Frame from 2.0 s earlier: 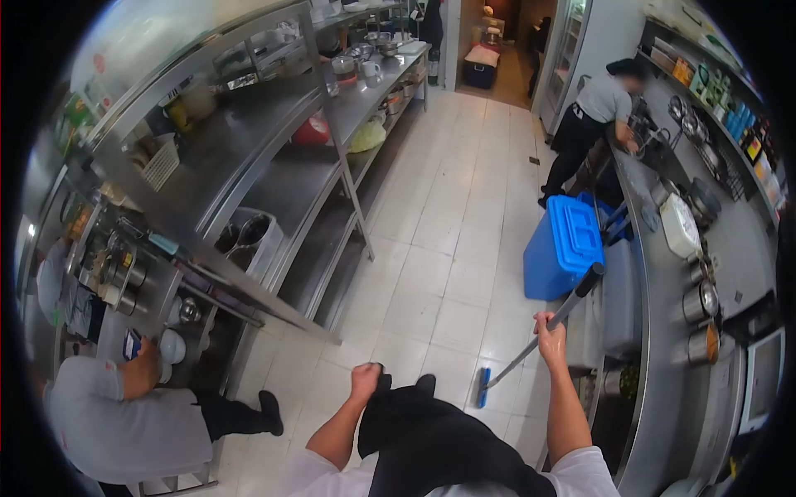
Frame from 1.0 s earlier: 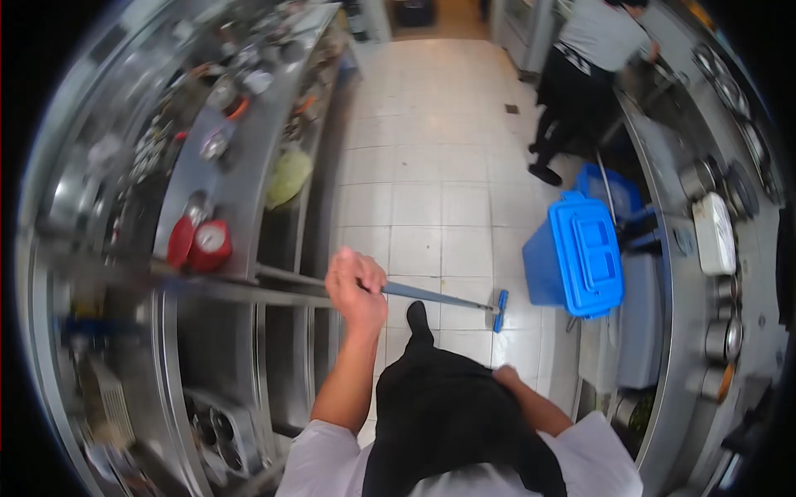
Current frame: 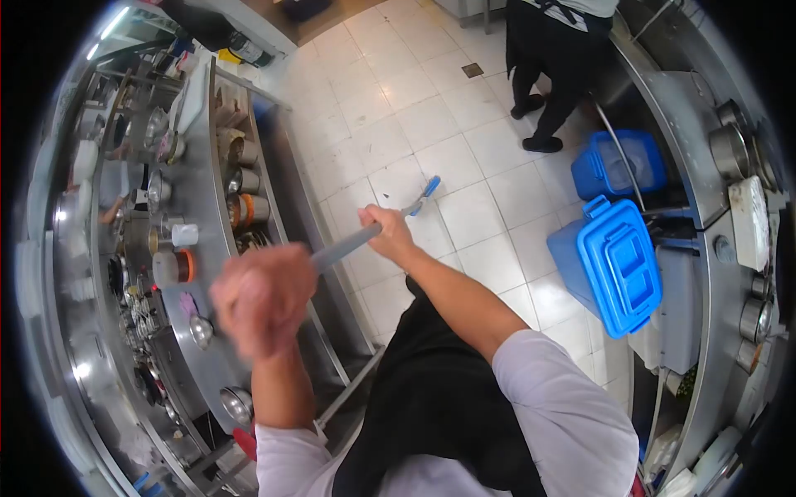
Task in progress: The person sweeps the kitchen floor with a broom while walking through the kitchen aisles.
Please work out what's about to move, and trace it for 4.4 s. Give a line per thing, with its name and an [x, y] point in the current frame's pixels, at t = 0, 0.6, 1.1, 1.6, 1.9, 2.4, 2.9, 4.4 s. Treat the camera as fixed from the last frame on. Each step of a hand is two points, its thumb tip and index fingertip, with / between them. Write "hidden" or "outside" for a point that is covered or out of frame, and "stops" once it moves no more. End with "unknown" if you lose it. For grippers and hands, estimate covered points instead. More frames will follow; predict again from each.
broom with gray handle and blue head: [371, 231] [283, 146] [255, 127] [234, 169] [229, 157] [228, 152] [210, 77] [218, 69]
left hand: [240, 277]/[259, 314] [179, 132]/[185, 159] [164, 113]/[173, 128] [136, 161]/[144, 166] [144, 178]/[154, 188] [181, 111]/[181, 124] [162, 52]/[161, 62] [116, 78]/[121, 86]
right hand: [362, 216]/[370, 221] [293, 154]/[296, 155] [263, 155]/[269, 158] [250, 204]/[253, 201] [242, 181]/[245, 179] [250, 186]/[245, 185] [220, 109]/[221, 106] [190, 95]/[195, 97]

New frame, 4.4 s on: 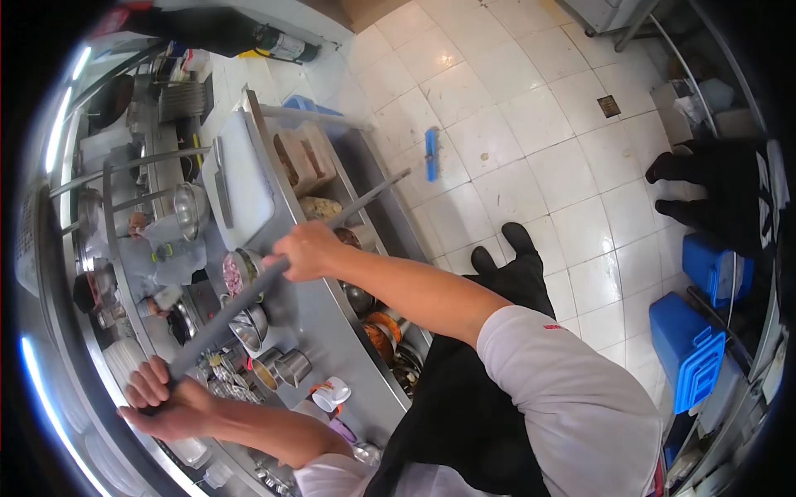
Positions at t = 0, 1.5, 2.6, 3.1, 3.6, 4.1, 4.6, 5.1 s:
broom with gray handle and blue head: [333, 221] [461, 280] [402, 200] [592, 193] [605, 80] [550, 27] outside outside
left hand: [121, 395]/[151, 403] [226, 366]/[249, 379] [272, 322]/[282, 324] [507, 117]/[505, 159] outside outside outside unknown
right hand: [277, 262]/[289, 258] [397, 259]/[405, 261] [374, 181]/[384, 181] [558, 184]/[564, 190] [525, 73]/[533, 76] [484, 45]/[483, 39] [570, 15]/[570, 8] outside

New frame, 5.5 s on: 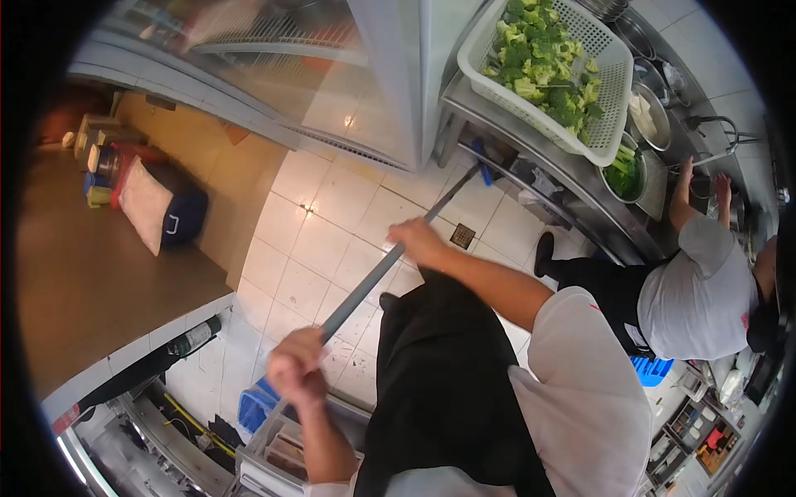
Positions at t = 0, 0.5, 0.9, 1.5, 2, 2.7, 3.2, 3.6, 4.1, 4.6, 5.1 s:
broom with gray handle and blue head: [400, 248] [413, 246] [346, 303] [331, 300] [318, 333] [315, 322] [284, 305] [214, 333] [200, 278] [176, 224] [158, 271]
left hand: [282, 359]/[305, 363] [338, 305]/[362, 311] [241, 429]/[270, 435] [240, 437]/[271, 441] outside [262, 464]/[284, 463] [239, 418]/[259, 417] [166, 416]/[183, 417] [144, 344]/[159, 349] [124, 289]/[133, 295] [104, 353]/[115, 360]
right hand: [396, 239]/[394, 238] [411, 237]/[420, 235] [326, 326]/[328, 325] [322, 325]/[316, 322] [296, 370]/[297, 367] [297, 349]/[308, 344] [298, 292]/[296, 292] [238, 327]/[242, 323] [234, 277]/[230, 279] [210, 229]/[211, 228] [193, 302]/[189, 305]

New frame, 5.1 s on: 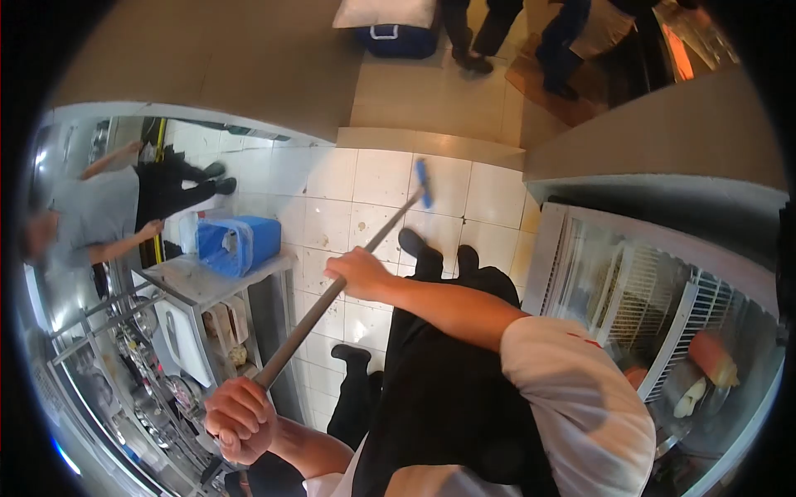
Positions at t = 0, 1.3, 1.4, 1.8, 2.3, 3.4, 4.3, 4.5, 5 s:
broom with gray handle and blue head: [371, 247] [297, 222] [304, 248] [352, 348] [357, 462] [249, 357] [236, 374] [228, 379] [240, 377]
left hand: [232, 424]/[244, 426] [170, 373]/[207, 391] [183, 427]/[219, 437] [274, 451]/[311, 446] outside [242, 372]/[245, 378] [211, 413]/[222, 416] [206, 448]/[220, 449] [205, 422]/[219, 423]
right hand: [344, 273]/[338, 270] [310, 285]/[310, 284] [326, 305]/[322, 306] [376, 332]/[371, 342] [374, 443]/[371, 433] [274, 360]/[274, 349] [266, 370]/[268, 362] [263, 374]/[264, 368] [277, 374]/[278, 365]

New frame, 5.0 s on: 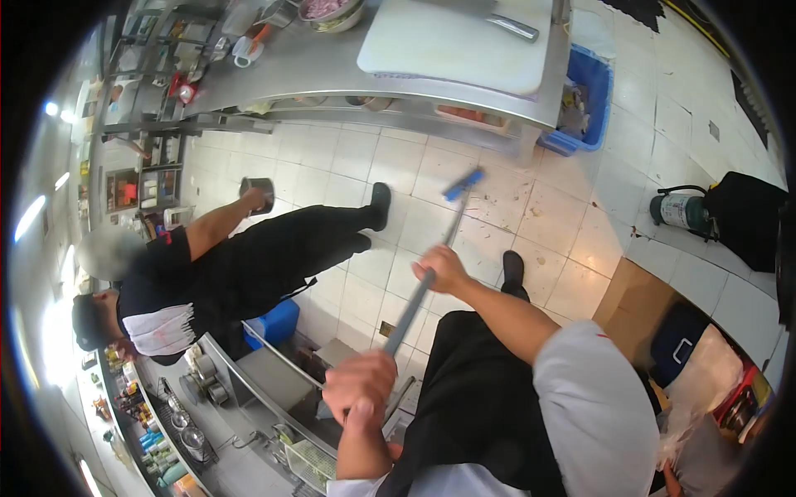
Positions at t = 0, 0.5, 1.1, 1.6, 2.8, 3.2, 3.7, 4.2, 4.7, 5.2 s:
broom with gray handle and blue head: [430, 276] [415, 283] [417, 319] [465, 309] [397, 304] [405, 365] [512, 390] [562, 403] [558, 400] [621, 344]
left hand: [377, 401]/[379, 401] [386, 398]/[385, 396] [401, 429]/[386, 422] outside/[342, 477] [268, 395]/[276, 376] [311, 447]/[307, 429] outside outside [563, 450]/[536, 451] [671, 338]/[628, 359]
right hand: [415, 264]/[430, 271] [400, 276]/[409, 276] [402, 315]/[407, 315] [428, 275]/[448, 288] [404, 244]/[412, 255] [400, 310]/[406, 313] [487, 321]/[493, 319] [549, 324]/[548, 330] [552, 337]/[542, 350] [598, 295]/[591, 307]

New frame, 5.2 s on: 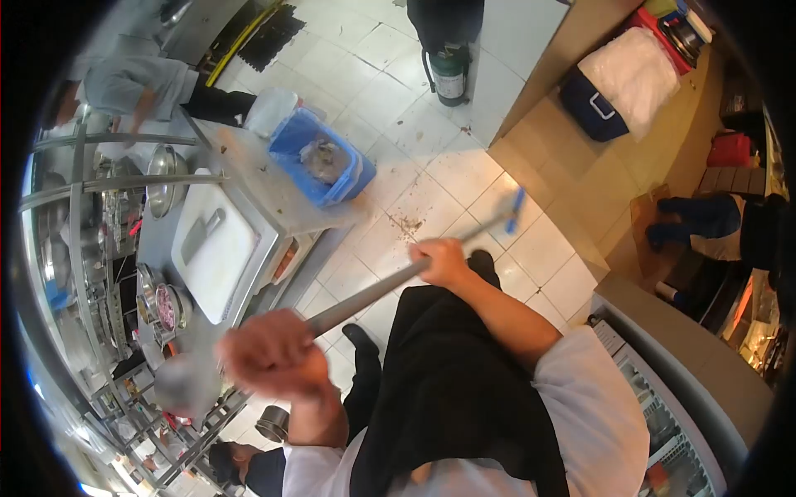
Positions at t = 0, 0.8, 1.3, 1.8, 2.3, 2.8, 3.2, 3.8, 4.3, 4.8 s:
broom with gray handle and blue head: [420, 266] [362, 123] [304, 151] [340, 233] [327, 218] [314, 261] [302, 273] [299, 224] [321, 108] [286, 81]
left hand: [235, 338]/[277, 352] [207, 165]/[231, 178] [104, 355]/[136, 366] [254, 247]/[283, 268] [277, 238]/[288, 275] [256, 286]/[271, 306] [198, 362]/[221, 366] [169, 252]/[190, 272] [155, 88]/[166, 119] [135, 92]/[148, 101]
right hand: [415, 247]/[428, 256] [372, 152]/[364, 148] [301, 226]/[314, 224] [370, 263]/[370, 262] [339, 253]/[349, 250] [326, 285]/[325, 284] [311, 268]/[316, 268] [317, 199]/[323, 204] [325, 134]/[334, 138] [289, 108]/[304, 111]

